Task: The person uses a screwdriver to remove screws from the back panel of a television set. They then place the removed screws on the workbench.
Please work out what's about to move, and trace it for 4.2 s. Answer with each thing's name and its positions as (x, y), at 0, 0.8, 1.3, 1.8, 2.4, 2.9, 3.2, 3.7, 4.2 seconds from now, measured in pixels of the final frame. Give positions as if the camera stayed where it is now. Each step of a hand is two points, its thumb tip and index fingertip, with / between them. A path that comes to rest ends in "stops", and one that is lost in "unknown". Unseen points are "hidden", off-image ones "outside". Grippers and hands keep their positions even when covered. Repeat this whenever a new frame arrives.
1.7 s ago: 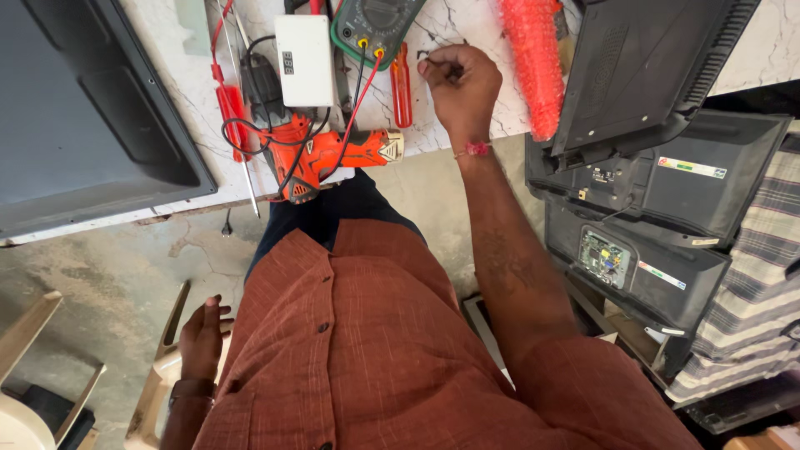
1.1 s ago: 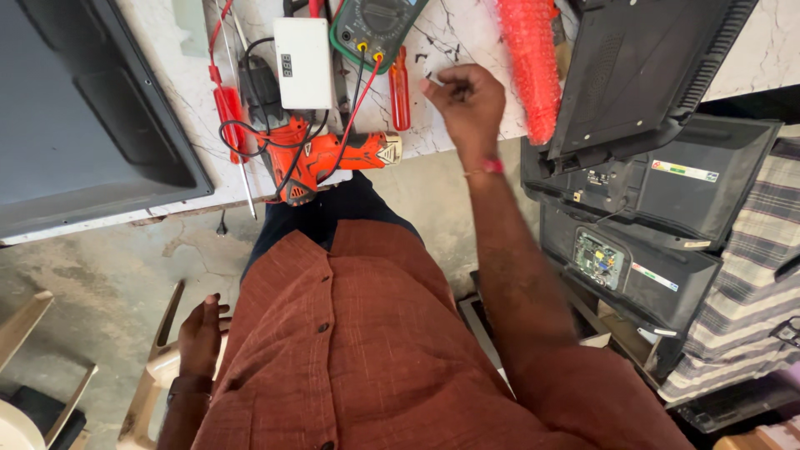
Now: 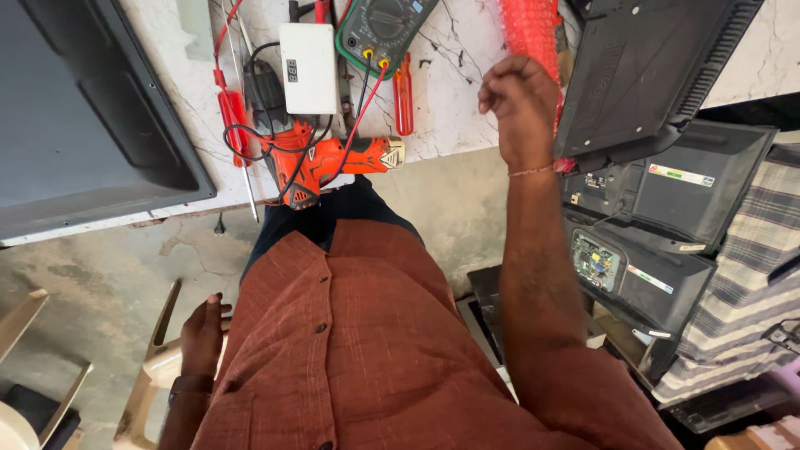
red bubble wrap roll: (531, 35) (531, 35) (531, 35) (531, 35) (531, 35) (531, 35) (531, 35) outside outside
bunch of small black screws: (482, 73) (490, 87) (487, 75) (462, 72) (431, 69) hidden hidden hidden hidden
left hand: (212, 297)/(222, 297) (237, 298)/(241, 300) (236, 299)/(238, 299) (237, 302)/(241, 300) (249, 304)/(256, 300) (218, 232)/(275, 222) (234, 213)/(274, 215) (188, 271)/(208, 252) (185, 290)/(206, 272)
right hand: (495, 81)/(500, 71) (463, 78)/(471, 77) (455, 70)/(469, 62) (455, 79)/(460, 79) (403, 61)/(406, 55) (333, 210)/(307, 204) (259, 291)/(228, 267) (451, 87)/(456, 52) (498, 52)/(504, 36)

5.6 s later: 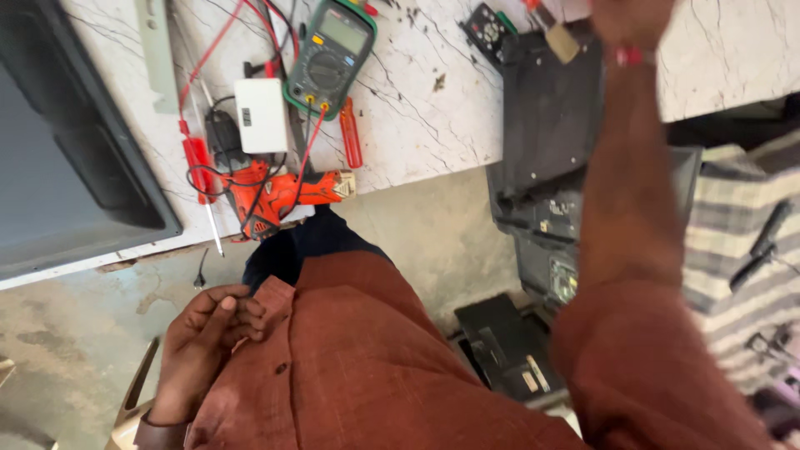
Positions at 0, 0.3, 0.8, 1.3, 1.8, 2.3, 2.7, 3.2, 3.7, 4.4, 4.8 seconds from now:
long screwdriver with orange-red handle: (349, 122) (349, 122) (349, 122) (349, 122) (349, 122) (349, 122) (349, 122) (349, 122) (349, 122) (375, 120) (427, 112)
black plastic TV stand base: (554, 112) (557, 113) (644, 73) (627, 65) stops
black remote control: (488, 32) (488, 32) (488, 32) (484, 52) (523, 65) stops
small green-handled screwdriver: (508, 24) (508, 24) (508, 24) (507, 44) (537, 41) stops
left hand: (224, 303)/(242, 293) (237, 295)/(257, 288) (250, 291)/(268, 285) (267, 286)/(285, 291) (281, 280)/(300, 284) (275, 285)/(294, 279) (274, 288)/(291, 283) (269, 296)/(285, 285) (260, 295)/(274, 288) (239, 301)/(241, 290) (209, 288)/(213, 279)
right hand: (595, 24)/outside (568, 164)/(578, 169) (656, 108)/(652, 95) (491, 85)/(506, 53) (479, 80)/(490, 65) (464, 63)/(470, 61) (435, 73)/(437, 72) (394, 24)/(399, 15) (384, 133)/(396, 121) (392, 126)/(410, 123) (459, 119)/(476, 111)

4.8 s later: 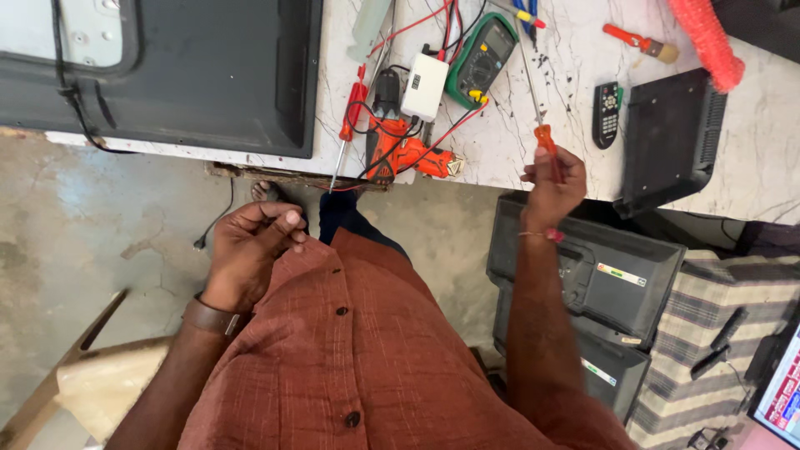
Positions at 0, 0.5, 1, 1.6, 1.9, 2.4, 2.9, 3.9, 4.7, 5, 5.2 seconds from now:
long screwdriver with orange-red handle: (542, 131) (584, 208) (479, 261) (465, 265) (457, 280) (455, 278) (424, 266) (388, 244) (378, 242) (480, 281) (595, 315)
left hand: (290, 217)/(295, 210) (277, 183)/(286, 183) (255, 162)/(274, 162) (265, 177)/(280, 176) (291, 194)/(302, 194) (352, 179)/(366, 177) (357, 175)/(371, 173) (347, 171)/(368, 175) (343, 169)/(359, 171) (338, 179)/(352, 182) (402, 184)/(404, 196)
right hand: (542, 149)/(554, 148) (625, 236)/(629, 223) (566, 283)/(571, 260) (552, 290)/(559, 268) (536, 314)/(551, 294) (519, 321)/(556, 332) (493, 313)/(517, 317) (489, 295)/(477, 281) (492, 294)/(489, 268) (570, 332)/(616, 329) (656, 367)/(698, 367)

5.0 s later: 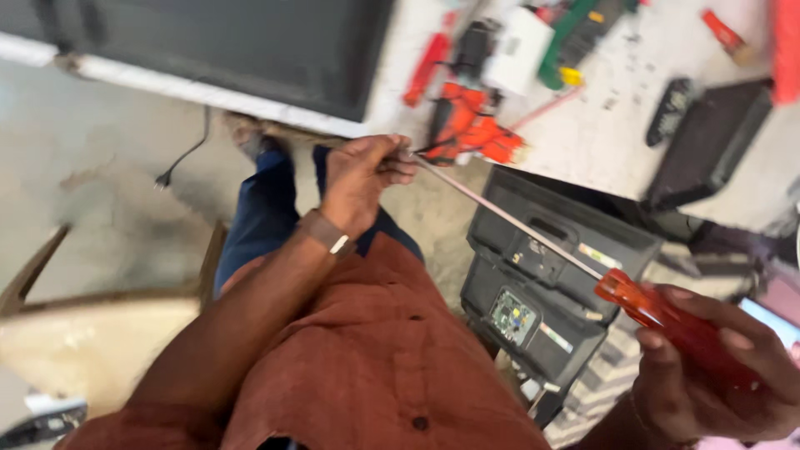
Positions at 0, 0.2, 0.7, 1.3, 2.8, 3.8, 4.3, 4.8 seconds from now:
long screwdriver with orange-red handle: (595, 275) (678, 314) (660, 363) (703, 224) (681, 268) (672, 277) (666, 294) (609, 279)
left hand: (391, 137)/(405, 142) (465, 150)/(463, 164) (567, 104)/(558, 112) (479, 155)/(483, 165) (489, 144)/(509, 133) (463, 148)/(478, 145) (476, 153)/(487, 153) (418, 155)/(432, 152)
right hand: (667, 331)/(738, 335) (729, 364)/(775, 368) (704, 413)/(703, 405) (729, 258)/(764, 273) (737, 309)/(740, 298) (743, 325)/(723, 304) (722, 348)/(709, 325) (660, 326)/(716, 328)

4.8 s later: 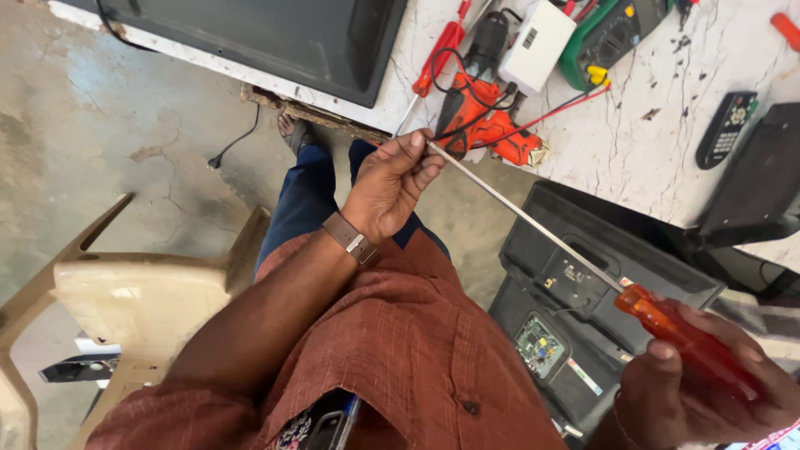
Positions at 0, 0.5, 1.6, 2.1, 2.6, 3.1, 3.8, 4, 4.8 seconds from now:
long screwdriver with orange-red handle: (612, 284) (525, 227) (483, 208) (570, 245) outside outside (765, 296) (744, 284) (667, 251)
bunch of small black screws: hidden hidden hidden hidden hidden (658, 119) (524, 120) hidden hidden
left hand: (415, 137)/(430, 136) (381, 112)/(396, 108) (378, 104)/(401, 106) (388, 103)/(401, 114) (641, 139)/(597, 149) (690, 60)/(678, 115) (515, 96)/(552, 85) (428, 103)/(452, 93) (334, 123)/(351, 133)
right hand: (670, 343)/(741, 354) (567, 275)/(623, 283) (530, 266)/(559, 265) (624, 300)/(699, 323) outside outside outside outside (745, 284)/(722, 287)

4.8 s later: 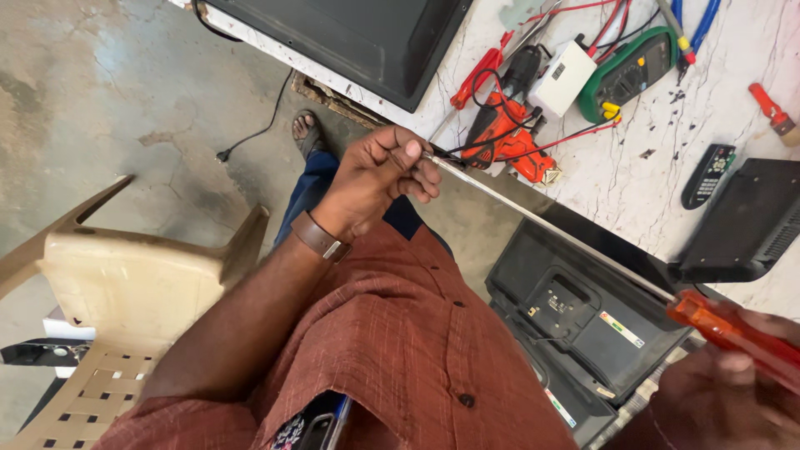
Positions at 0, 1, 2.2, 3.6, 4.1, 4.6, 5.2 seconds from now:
long screwdriver with orange-red handle: (658, 291) (523, 221) (489, 128) (567, 90) (568, 102) (571, 92) (583, 100)
left hand: (411, 144)/(423, 155) (409, 115)/(426, 116) (351, 144)/(363, 130) (312, 113)/(330, 111) (322, 121)/(331, 119) (325, 124)/(329, 120) (329, 125)/(332, 119)
right hand: (723, 326)/(700, 327) (553, 270)/(591, 271) (502, 179)/(570, 111) (568, 113)/(624, 43) (571, 119)/(633, 62) (578, 108)/(648, 43) (579, 114)/(667, 50)

